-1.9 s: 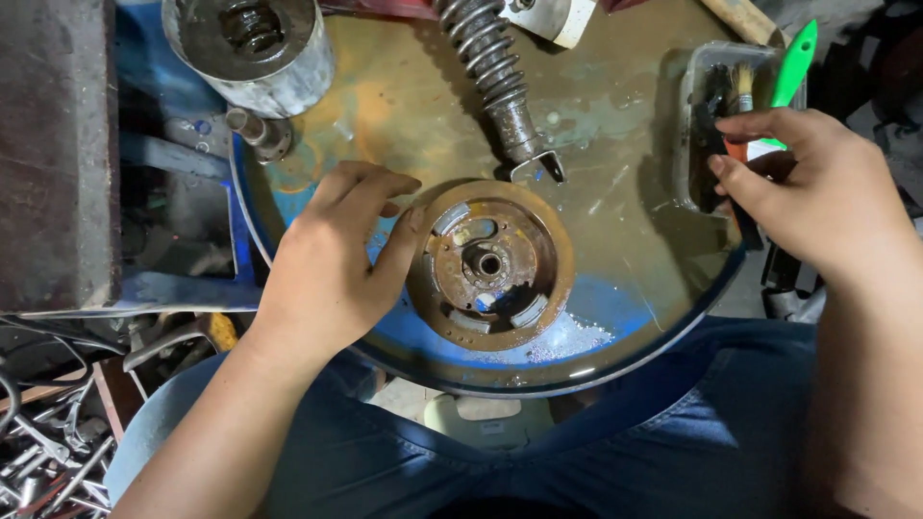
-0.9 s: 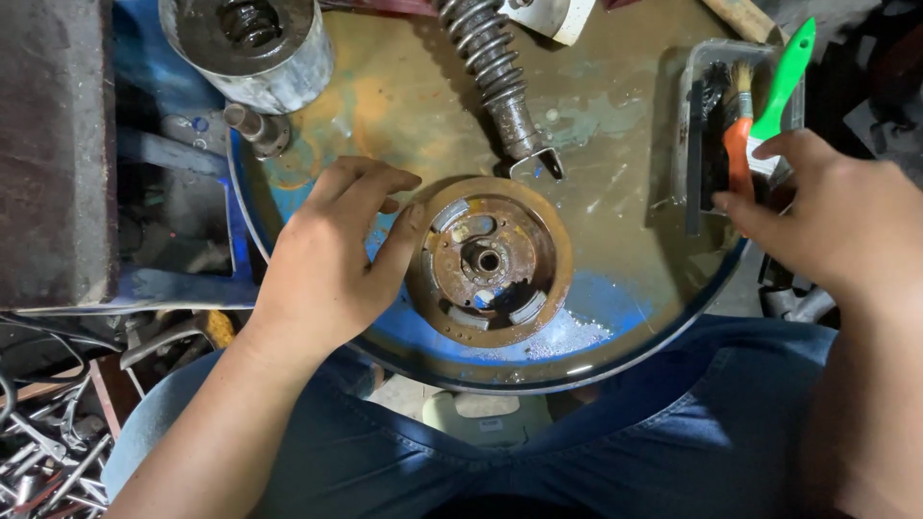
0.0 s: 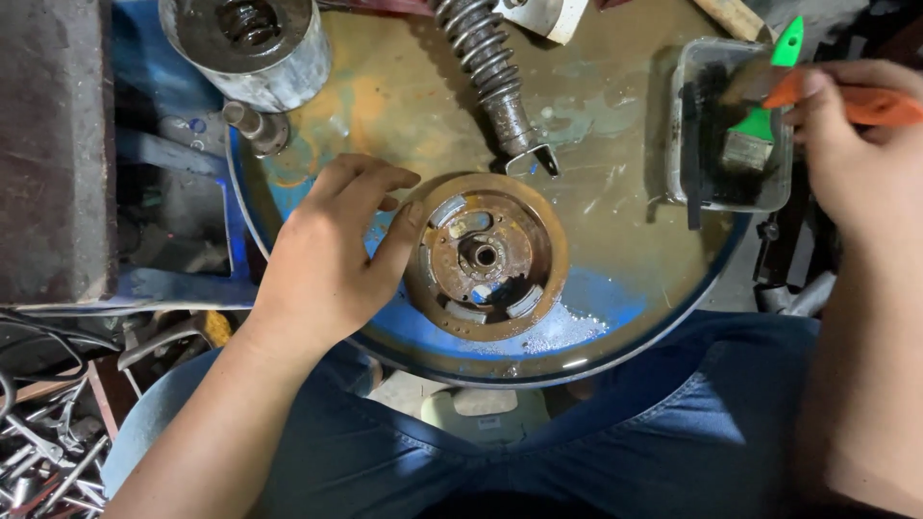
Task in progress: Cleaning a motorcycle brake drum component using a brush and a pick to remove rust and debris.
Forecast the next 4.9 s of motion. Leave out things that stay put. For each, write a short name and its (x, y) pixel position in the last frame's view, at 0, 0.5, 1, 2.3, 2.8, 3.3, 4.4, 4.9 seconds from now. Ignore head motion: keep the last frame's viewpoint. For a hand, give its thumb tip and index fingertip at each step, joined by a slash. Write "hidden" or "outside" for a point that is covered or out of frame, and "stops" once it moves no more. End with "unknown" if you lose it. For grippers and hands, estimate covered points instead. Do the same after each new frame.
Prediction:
orange-handled paintbrush: (810, 95) (834, 76) (867, 62) hidden (826, 100) hidden (838, 95) (600, 184)
left hand: (418, 213)/(413, 175) (420, 211)/(411, 176) (421, 212)/(414, 179) (422, 218)/(417, 183) (419, 218)/(418, 186) (422, 221)/(417, 190) (424, 223)/(388, 270) (411, 220)/(384, 272)
right hand: (811, 72)/(819, 75) (857, 76)/(849, 58) (887, 78)/(874, 59) unknown

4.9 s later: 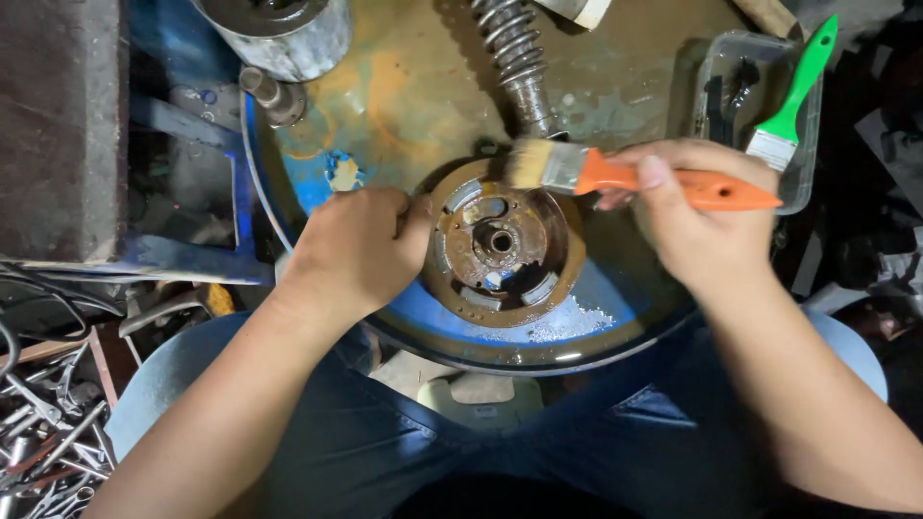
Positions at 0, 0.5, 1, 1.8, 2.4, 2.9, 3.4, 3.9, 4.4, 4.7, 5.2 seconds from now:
orange-handled paintbrush: (623, 176) (565, 169) (657, 230) (634, 222) (645, 229) (625, 313) (612, 360) (536, 298) (526, 186) (505, 243) (502, 218)
left hand: (425, 203)/(394, 254) (387, 177)/(366, 224) (390, 177)/(364, 224) (402, 186)/(388, 218) (403, 183)/(379, 226) (409, 180)/(382, 222) (407, 179)/(380, 222) (384, 176)/(370, 219) (377, 175)/(364, 217) (379, 172)/(367, 213) (376, 170)/(365, 209)
right hand: (638, 161)/(615, 163) (557, 154)/(556, 182) (654, 204)/(676, 251) (636, 226)/(631, 220) (642, 265)/(645, 231) (625, 363)/(608, 320) (612, 401)/(587, 359) (538, 310)/(517, 296) (521, 184)/(509, 177) (512, 226)/(492, 228) (491, 258)/(498, 225)

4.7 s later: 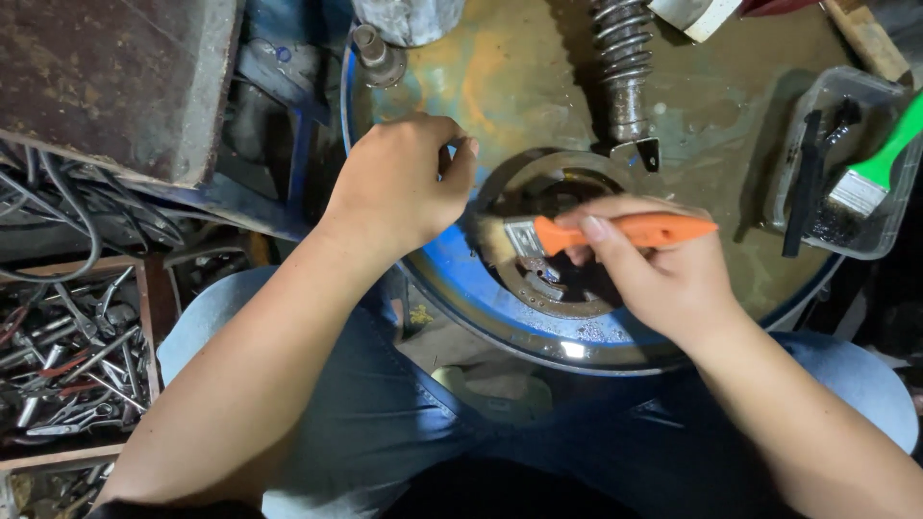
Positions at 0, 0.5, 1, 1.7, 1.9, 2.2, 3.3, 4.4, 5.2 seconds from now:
orange-handled paintbrush: (583, 234) (583, 209) (588, 333) (588, 335) (650, 353) (663, 334) (657, 311) (636, 305) (644, 319)
left hand: (466, 145)/(445, 183) (464, 142)/(444, 179) (466, 143)/(447, 178) (471, 141)/(450, 176) (474, 143)/(451, 178) (477, 147)/(455, 180) (487, 156)/(474, 167) stops
right hand: (595, 217)/(570, 217) (564, 246)/(577, 215) (582, 373)/(572, 331) (587, 366)/(568, 340) (654, 385)/(632, 370) (669, 370)/(641, 338) (665, 346)/(645, 316) (638, 345)/(620, 313) (650, 349)/(624, 320)

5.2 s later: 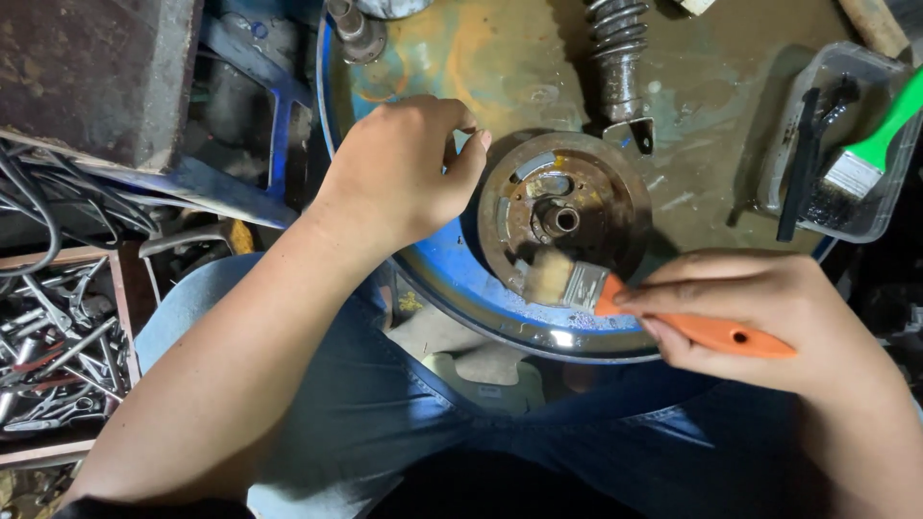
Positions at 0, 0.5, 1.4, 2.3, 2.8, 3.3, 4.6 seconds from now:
orange-handled paintbrush: (640, 306) (622, 324) (743, 291) (633, 299) (580, 232) (564, 266) (801, 201)
left hand: (481, 138)/(469, 146) (480, 138)/(466, 146) (481, 138)/(461, 154) (482, 136)/(467, 149) (473, 137)/(459, 150) (470, 129)/(458, 139) (469, 130)/(446, 159)
right hand: (646, 335)/(620, 306) (623, 356)/(594, 333) (754, 317)/(734, 288) (639, 332)/(617, 306) (573, 257)/(560, 235) (568, 288)/(552, 271) (766, 252)/(743, 220)

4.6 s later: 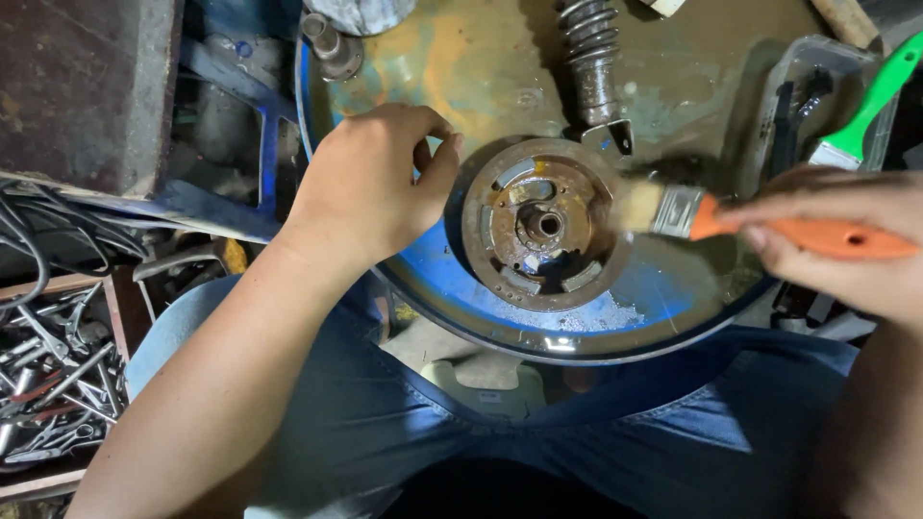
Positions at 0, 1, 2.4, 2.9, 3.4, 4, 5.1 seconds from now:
orange-handled paintbrush: (741, 223) (853, 154) (790, 149) stops
small black wire brush: (783, 141) (783, 141) (783, 141) (709, 171) (713, 148) (618, 186) (600, 211)
rusty round brake drum: (548, 225) (548, 225) (548, 225) (548, 225) (548, 225) (548, 225) (561, 240)
left hand: (451, 144)/(430, 174) (459, 149)/(446, 167) (487, 165)/(475, 158) (490, 172)/(479, 157) (493, 176)/(482, 156) (526, 170)/(501, 181) (564, 189)/(547, 165)
right hand: (752, 249)/(727, 219) (770, 201)/(825, 143) (759, 164)/(784, 147) (693, 179)/(717, 154) (732, 160)/(733, 154) (640, 207)/(656, 192) (604, 254)/(618, 245)

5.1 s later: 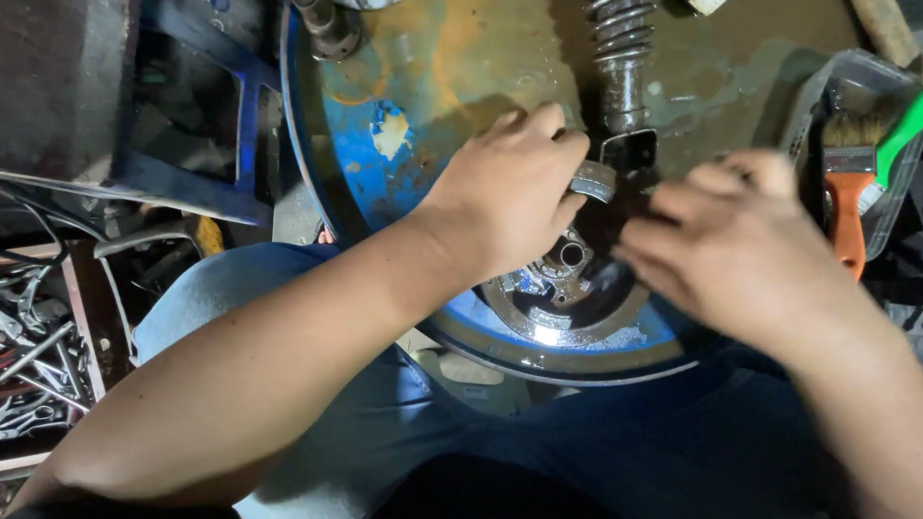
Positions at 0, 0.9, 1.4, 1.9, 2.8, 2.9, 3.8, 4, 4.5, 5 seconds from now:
small black wire brush: (629, 242) (646, 249) (666, 227) (654, 232) (604, 200) (625, 164) (598, 186) (628, 162) (814, 135) (617, 257)
left hand: (577, 198)/(560, 170) (555, 196)/(508, 185) (541, 214)/(492, 203) (520, 197)/(491, 191) (516, 208)/(497, 194) (515, 204)/(493, 194) (515, 204)/(491, 197) (517, 206)/(490, 199) (516, 208)/(490, 190) (515, 208)/(494, 185)
right hand: (616, 273)/(632, 264) (650, 265)/(670, 231) (680, 254)/(670, 227) (660, 250)/(666, 225) (561, 222)/(565, 224) (570, 203)/(584, 214) (554, 229)/(567, 238) (566, 200)/(591, 216) (804, 146)/(811, 119) (619, 286)/(609, 258)

